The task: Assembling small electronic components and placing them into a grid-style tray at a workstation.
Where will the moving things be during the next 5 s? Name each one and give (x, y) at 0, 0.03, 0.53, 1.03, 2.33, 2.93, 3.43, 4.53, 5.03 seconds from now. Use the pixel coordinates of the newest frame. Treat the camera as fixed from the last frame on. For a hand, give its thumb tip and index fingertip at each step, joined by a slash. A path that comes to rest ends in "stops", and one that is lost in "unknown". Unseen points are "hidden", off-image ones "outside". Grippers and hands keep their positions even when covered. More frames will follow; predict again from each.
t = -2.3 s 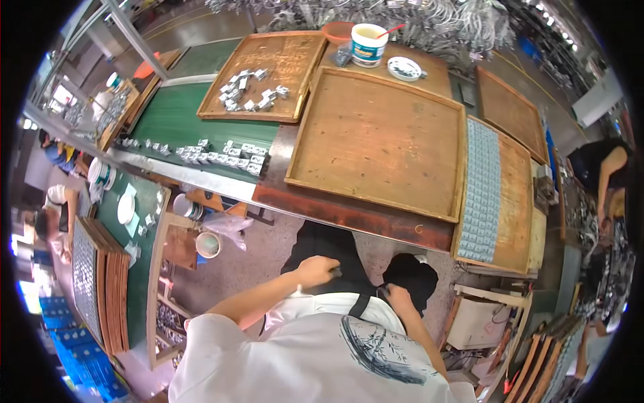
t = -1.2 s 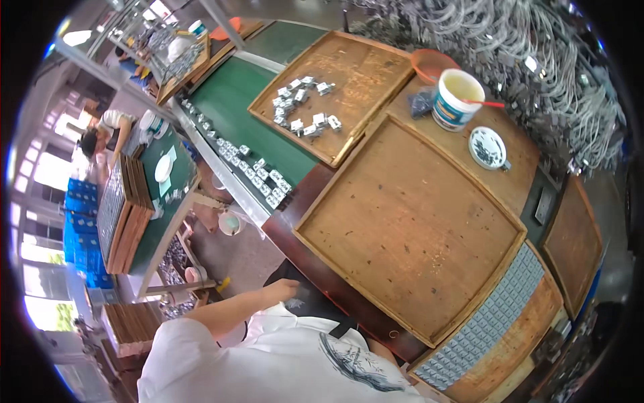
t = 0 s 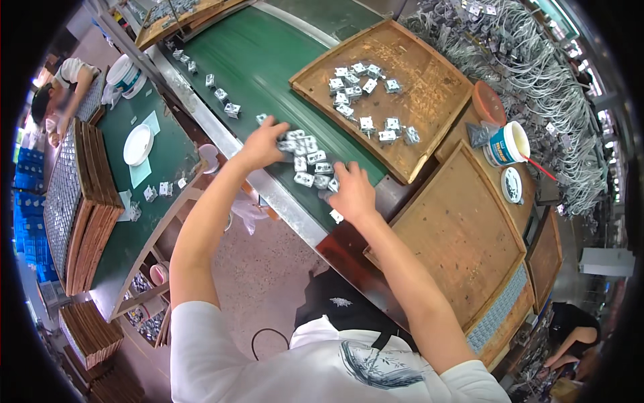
bunch of silver metal components: (307, 159) (312, 162) (413, 183) (483, 225) (483, 225) (483, 225) hidden hidden hidden
small bunch of silver metal components: hidden hidden hidden hidden (337, 151) (459, 202) (458, 207) hidden hidden
small gray cover: hidden hidden hidden hidden hidden hidden hidden (495, 328) (474, 329)
left hand: (283, 158)/(290, 127) (290, 160)/(295, 129) (397, 181)/(395, 149) (450, 195)/(459, 174) (334, 155)/(336, 141) (452, 202)/(461, 191) (443, 233)/(452, 223) (461, 237)/(471, 224) (450, 261)/(462, 249)
right hand: (326, 196)/(337, 169) (329, 193)/(338, 166) (415, 204)/(433, 179) (497, 240)/(510, 233) (341, 175)/(347, 147) (453, 224)/(467, 204) (519, 289)/(518, 288) (498, 326)/(501, 318) (476, 327)/(480, 320)

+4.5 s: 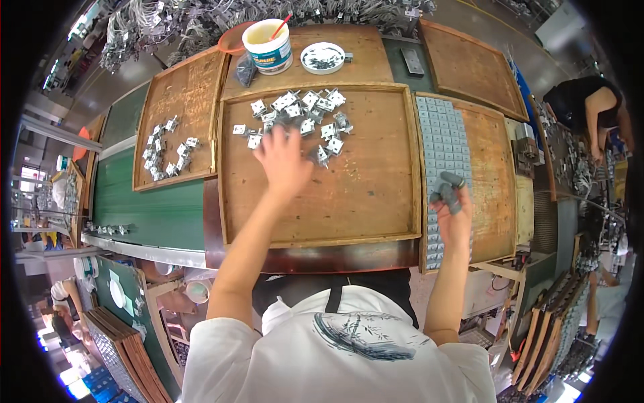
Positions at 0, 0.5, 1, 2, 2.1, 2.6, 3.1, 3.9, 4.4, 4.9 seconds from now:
silver metal component: hidden (309, 178) (322, 250) (353, 263) (355, 261) (367, 255) (352, 254) (279, 217) (401, 210) (408, 208)
small gray cover: (448, 191) (414, 216) (356, 246) (362, 258) (363, 257) (369, 253) (352, 253) hidden hidden hidden
left hand: (302, 155)/(295, 137) (315, 182)/(314, 161) (324, 253)/(324, 231) (362, 272)/(359, 236) (365, 274)/(362, 236) (366, 274)/(366, 232) (351, 267)/(351, 233) (286, 223)/(272, 199) (389, 219)/(394, 203) (365, 193)/(361, 170)
right hand: (448, 187)/(447, 173) (413, 213)/(412, 201) (356, 256)/(361, 239) (351, 271)/(362, 253) (353, 272)/(365, 251) (356, 270)/(372, 254) (345, 270)/(356, 247) (363, 230)/(365, 219) (470, 151)/(470, 148) (459, 115)/(461, 115)

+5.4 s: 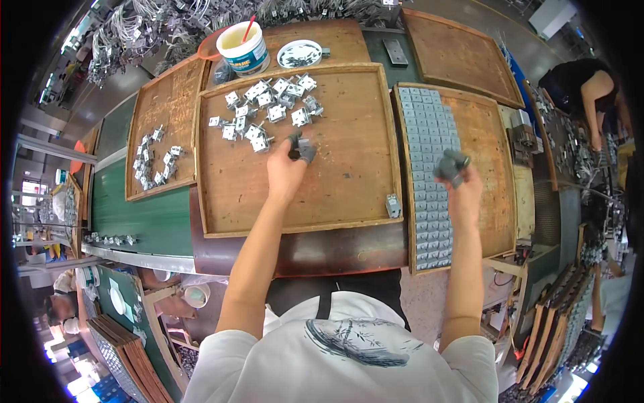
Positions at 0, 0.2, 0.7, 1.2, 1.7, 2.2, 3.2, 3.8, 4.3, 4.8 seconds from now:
silver metal component: (303, 148) (314, 186) (333, 253) (353, 247) (373, 248) (385, 206) stops
small gray cover: (450, 167) (420, 199) (360, 250) (361, 243) (376, 249) hidden hidden hidden hidden hidden
small gray cover: hidden hidden hidden hidden hidden hidden (444, 105) (442, 105) (441, 130) (363, 208)
left hand: (303, 157)/(295, 139) (320, 190)/(318, 170) (335, 257)/(337, 232) (345, 266)/(352, 229) (369, 268)/(372, 241) (372, 219)/(381, 201) (264, 156)/(249, 144) (258, 165)/(249, 151) (288, 185)/(268, 170) (351, 220)/(358, 196)
right hand: (448, 163)/(447, 151) (417, 198)/(421, 182) (363, 259)/(371, 244) (366, 255)/(370, 245) (364, 266)/(374, 253) (466, 123)/(469, 127) (472, 110)/(470, 110) (447, 106)/(448, 97) (442, 136)/(441, 119) (362, 220)/(362, 197)

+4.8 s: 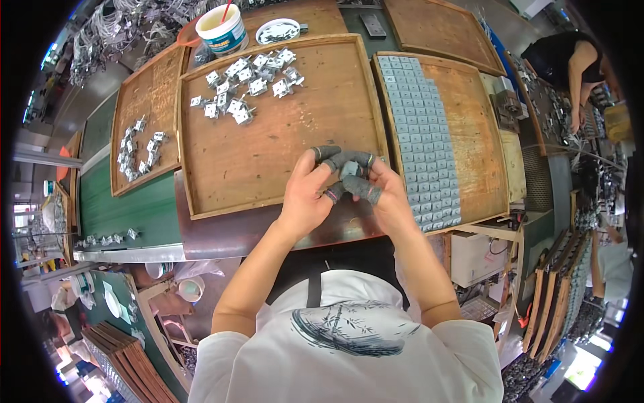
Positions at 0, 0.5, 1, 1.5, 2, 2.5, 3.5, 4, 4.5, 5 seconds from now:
silver metal component: (241, 116) (241, 116) (252, 119) (310, 197) (328, 204) (338, 199) (353, 198) (361, 199) (370, 212) (354, 177)
small gray cover: (350, 170) (355, 198) (366, 192) (352, 200) (342, 203) (346, 201) (369, 207) (369, 200) (374, 213) hidden
left hand: (338, 185)/(344, 158) (275, 139)/(264, 128) (255, 123)/(240, 121) (312, 206)/(309, 185) (329, 216)/(331, 185) (340, 218)/(339, 175) (346, 210)/(356, 187) (346, 221)/(361, 180) (370, 230)/(373, 191) (339, 190)/(351, 169)
right hand: (350, 182)/(349, 160) (353, 201)/(352, 184) (358, 197)/(357, 184) (349, 213)/(357, 191) (350, 214)/(352, 200) (352, 212)/(356, 192) (379, 220)/(384, 207) (377, 215)/(379, 205) (359, 227)/(372, 216) (456, 103)/(453, 102)

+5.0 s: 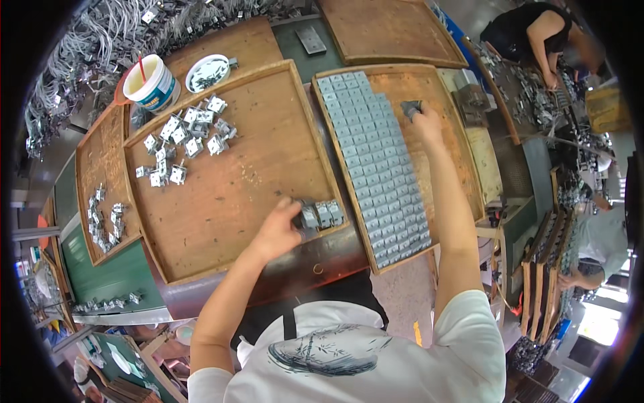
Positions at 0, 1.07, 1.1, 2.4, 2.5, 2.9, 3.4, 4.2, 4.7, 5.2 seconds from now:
silver metal component: (135, 298) (135, 298) (135, 298) (135, 298) (135, 298) (135, 298) (135, 298) (135, 298) (149, 288) (226, 315)
small gray cover: hidden (360, 135) (349, 142) (290, 198) (292, 200) (293, 202) (297, 193) (290, 217) (293, 241) (279, 284)
left hand: (296, 235)/(305, 210) (187, 325)/(183, 328) (193, 321)/(191, 325) (186, 290)/(179, 303) (186, 290)/(179, 302) (186, 293)/(181, 302) (192, 293)/(185, 309) (172, 311)/(171, 321) (157, 280)/(151, 277) (238, 305)/(226, 267)
right hand: (409, 108)/(406, 107) (372, 126)/(359, 117) (357, 137)/(345, 129) (284, 195)/(278, 186) (286, 195)/(281, 189) (288, 197)/(283, 192) (294, 191)/(287, 182) (285, 213)/(279, 201) (287, 243)/(282, 229) (282, 293)/(281, 276)

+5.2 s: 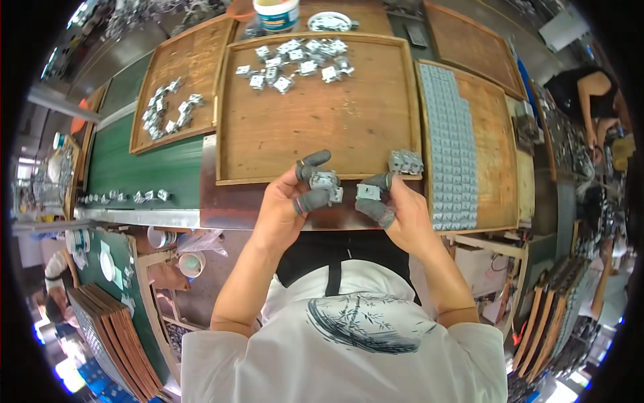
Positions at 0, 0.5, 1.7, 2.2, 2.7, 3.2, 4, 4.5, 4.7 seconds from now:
silver metal component: (325, 185) (371, 196) (374, 158) (388, 164) stops
silver metal component: (163, 194) (163, 194) (163, 194) (163, 194) (178, 192) (296, 174) (382, 192) (390, 198) (392, 196)
small gray cover: (368, 192) (385, 200) hidden hidden hidden hidden hidden hidden hidden
small gray cover: hidden hidden hidden hidden (469, 133) (383, 185) (390, 194) (392, 201) (393, 199)
left hand: (326, 194)/(324, 159) (370, 209)/(371, 186) (370, 175)/(374, 148) (370, 185)/(374, 164) (183, 194)/(178, 188) (297, 184)/(295, 157) (375, 214)/(387, 179) (390, 220)/(398, 176) (390, 216)/(393, 192)
right hand: (366, 203)/(372, 185) (392, 214)/(398, 199) (468, 125)/(467, 123) (470, 110)/(470, 111) (479, 132)/(472, 122) (377, 198)/(380, 178) (401, 207)/(403, 195) (377, 217)/(382, 203) (389, 210)/(395, 198)

